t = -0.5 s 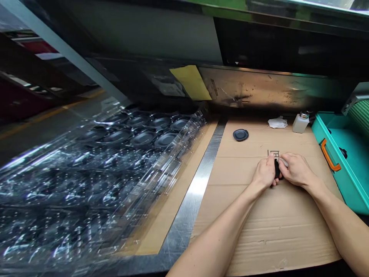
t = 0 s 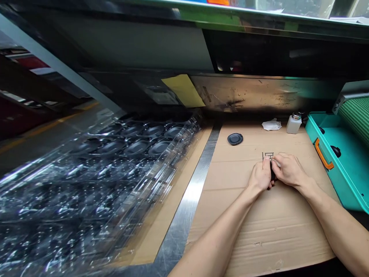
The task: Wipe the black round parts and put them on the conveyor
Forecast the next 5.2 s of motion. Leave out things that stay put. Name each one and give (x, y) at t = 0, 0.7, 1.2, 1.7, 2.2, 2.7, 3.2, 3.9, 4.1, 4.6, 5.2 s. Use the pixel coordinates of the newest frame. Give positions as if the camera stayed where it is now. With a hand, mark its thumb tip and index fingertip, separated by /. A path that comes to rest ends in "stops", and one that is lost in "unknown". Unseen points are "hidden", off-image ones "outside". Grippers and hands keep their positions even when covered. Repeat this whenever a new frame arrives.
black round part: (273, 171) (265, 164) (271, 168) (273, 172) (273, 173) (259, 160) (261, 160) (266, 157) (264, 156) (255, 154) (258, 156)
cream sponge pad: hidden hidden hidden (294, 180) (294, 180) (294, 180) (294, 180) (289, 175) (288, 174) (286, 171) (278, 159)
white wiping cloth: (279, 161) (280, 159) (278, 161) (281, 163) (281, 164) (289, 156) (287, 155) (296, 159) (298, 160) (304, 163) (304, 163)
left hand: (268, 156)/(276, 176) (262, 155)/(275, 162) (267, 153)/(276, 167) (271, 155)/(278, 174) (272, 156)/(278, 176) (257, 155)/(269, 157) (255, 152)/(269, 155) (261, 151)/(269, 149) (256, 150)/(266, 149) (248, 148)/(257, 146) (255, 148)/(262, 146)
right hand: (274, 161)/(274, 165) (273, 157)/(269, 157) (274, 160)/(271, 163) (276, 162)/(274, 166) (276, 163)/(274, 167) (285, 154)/(282, 157) (283, 152)/(280, 153) (269, 161)/(267, 164) (276, 157)/(275, 160) (279, 174)/(283, 166) (273, 160)/(274, 153)

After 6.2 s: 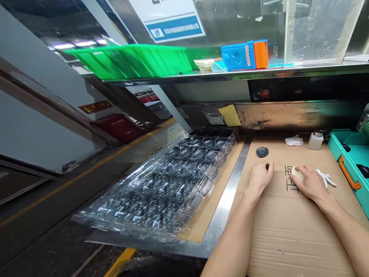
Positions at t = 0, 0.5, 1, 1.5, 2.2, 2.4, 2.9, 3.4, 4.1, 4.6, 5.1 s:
black round part: (268, 167) (266, 178) (264, 179) (261, 180) stops
black round part: hidden outside outside (320, 153) (288, 168) (287, 167) (288, 166) (288, 169) (289, 169) (290, 169) (286, 167)
cream sponge pad: (297, 174) (298, 174) (299, 177) (301, 180) (293, 164) (286, 168) (288, 170) (292, 173) (295, 165) (299, 163) (307, 162)
left hand: (275, 164)/(272, 172) (272, 179)/(270, 177) outside (336, 151)/(327, 143) (281, 158)/(294, 158) (281, 160)/(292, 159) (283, 162)/(291, 162) (284, 161)/(293, 161) (284, 162)/(293, 162) (284, 162)/(293, 163) (279, 161)/(288, 161)
right hand: (293, 175)/(294, 170) (291, 175)/(293, 171) (289, 179)/(290, 169) (295, 182)/(293, 175) (289, 172)/(289, 162) (286, 174)/(283, 164) (288, 173)/(284, 165) (290, 175)/(289, 168) (292, 167)/(291, 164) (295, 168)/(294, 166) (306, 160)/(308, 158)

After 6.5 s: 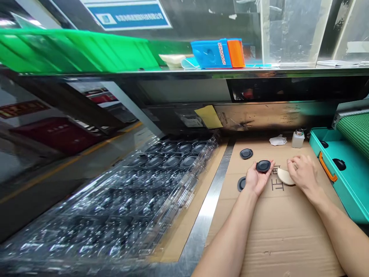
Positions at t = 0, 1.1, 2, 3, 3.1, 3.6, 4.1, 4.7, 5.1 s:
black round part: (264, 165) (274, 169) (268, 171) (277, 179) (277, 180) (278, 182) (278, 183) (278, 181) (269, 173)
white wiping cloth: (295, 165) (276, 168) (289, 161) (280, 171) (281, 172) (284, 175) (283, 175) (281, 173) (289, 166)
left hand: (256, 162)/(264, 158) (269, 163)/(277, 162) (262, 162)/(272, 163) (274, 164)/(283, 178) (275, 165)/(284, 179) (279, 165)/(284, 184) (278, 167)/(285, 184) (274, 168)/(285, 179) (268, 167)/(279, 171)
right hand: (290, 162)/(290, 165) (277, 174)/(276, 175) (288, 161)/(287, 158) (281, 173)/(281, 176) (282, 174)/(283, 178) (283, 175)/(283, 180) (284, 175)/(281, 178) (283, 175)/(281, 179) (286, 164)/(284, 166)

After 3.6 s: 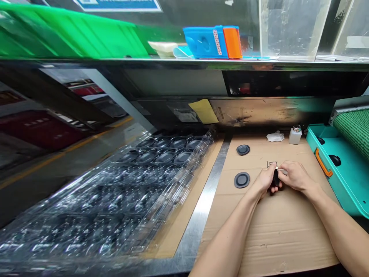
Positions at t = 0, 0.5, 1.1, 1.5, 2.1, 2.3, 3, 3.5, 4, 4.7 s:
black round part: (276, 178) (275, 179) (275, 177) (266, 169) (271, 171) (274, 173) (265, 164) (267, 162) (270, 158) (271, 173)
cream sponge pad: (284, 172) (284, 172) (284, 172) (284, 172) (284, 172) (284, 172) (284, 172) (271, 163) (283, 162) (285, 162)
white wiping cloth: (281, 170) (281, 170) (280, 168) (288, 161) (284, 164) (281, 169) (311, 175) stops
left hand: (276, 161)/(282, 179) (276, 162)/(282, 179) (272, 164)/(282, 175) (265, 163)/(276, 167) (267, 159)/(280, 168) (269, 158)/(281, 168) (259, 156)/(274, 159) (260, 155)/(267, 152) (273, 160)/(265, 151) (275, 164)/(274, 166)
right hand: (281, 171)/(281, 175) (281, 171)/(279, 174) (280, 170)/(278, 175) (284, 160)/(282, 161) (277, 163)/(276, 161) (275, 166)/(274, 168) (293, 158)/(294, 159) (270, 169)/(269, 160) (280, 164)/(280, 160) (281, 165)/(283, 162)

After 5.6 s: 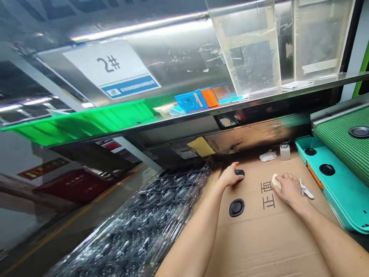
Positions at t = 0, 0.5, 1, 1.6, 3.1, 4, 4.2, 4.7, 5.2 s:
black round part: (359, 132) (359, 132) (324, 139) (264, 185) (263, 183) (269, 186) (268, 184) (264, 183) (265, 183)
cream sponge pad: (276, 181) (277, 181) (277, 187) (275, 174) (266, 189) (269, 181) (269, 177) (264, 181) (264, 183)
left hand: (244, 176)/(241, 164) (299, 143)/(295, 135) (334, 134)/(322, 136) (258, 178)/(265, 176) (257, 177)/(263, 173) (262, 178)/(268, 175) stops
right hand: (275, 184)/(278, 183) (272, 188)/(275, 184) (274, 189)/(275, 184) (273, 179)/(274, 170) (266, 195)/(266, 185) (271, 185)/(269, 175) (268, 183)/(269, 173) stops

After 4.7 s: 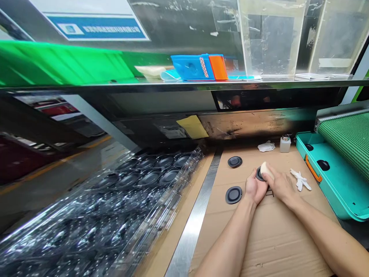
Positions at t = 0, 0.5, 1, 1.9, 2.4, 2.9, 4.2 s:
black round part: (261, 174) (263, 174) (253, 172) (263, 173) (266, 175) (262, 173) (263, 174)
cream sponge pad: (266, 171) (266, 173) (275, 173) (275, 173) hidden hidden hidden
white wiping cloth: (300, 180) (300, 180) (287, 179) (261, 178) (272, 167) stops
left hand: (257, 168)/(264, 165) (259, 168)/(267, 164) (246, 168)/(254, 163) (255, 168)/(263, 165) (261, 169)/(269, 166) (255, 168)/(263, 164) (256, 169)/(264, 165)
right hand: (266, 174)/(268, 165) (267, 172)/(270, 163) (282, 167)/(282, 165) (263, 182)/(261, 182) (272, 171)/(270, 171) (269, 177)/(268, 180) (270, 177)/(267, 179)

